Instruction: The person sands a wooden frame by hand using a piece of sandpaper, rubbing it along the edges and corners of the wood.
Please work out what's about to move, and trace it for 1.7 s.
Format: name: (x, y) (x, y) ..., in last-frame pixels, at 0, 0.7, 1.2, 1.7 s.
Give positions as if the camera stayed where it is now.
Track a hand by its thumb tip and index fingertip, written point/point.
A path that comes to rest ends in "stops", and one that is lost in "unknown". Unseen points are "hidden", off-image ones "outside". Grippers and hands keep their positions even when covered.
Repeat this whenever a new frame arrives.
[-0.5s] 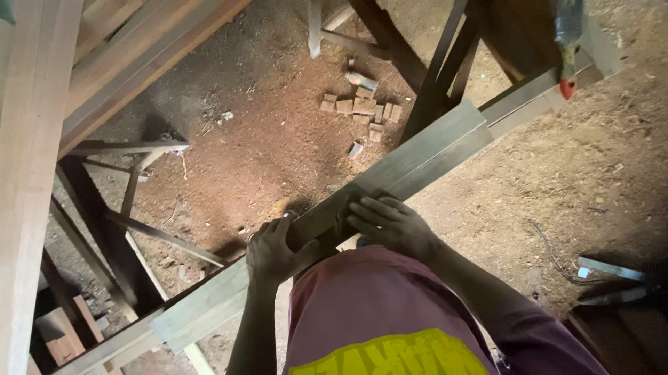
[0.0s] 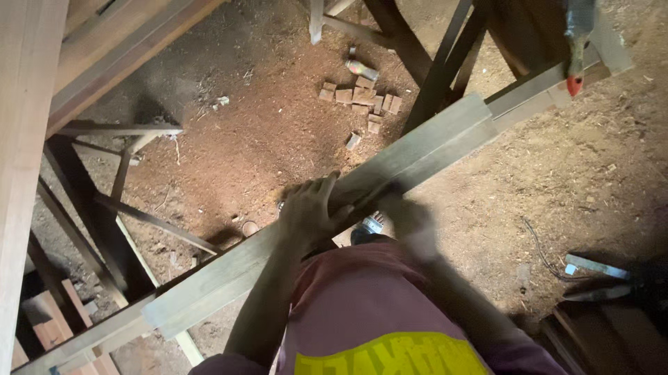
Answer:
dark piece of sandpaper: (389, 198) (408, 200) (469, 146) (396, 186)
left hand: (350, 211)/(334, 171) (345, 199)/(343, 176) (336, 200)/(331, 179) (332, 197)/(325, 179)
right hand: (388, 216)/(380, 207) (421, 198)/(420, 205) (439, 181)/(445, 168) (401, 208)/(401, 179)

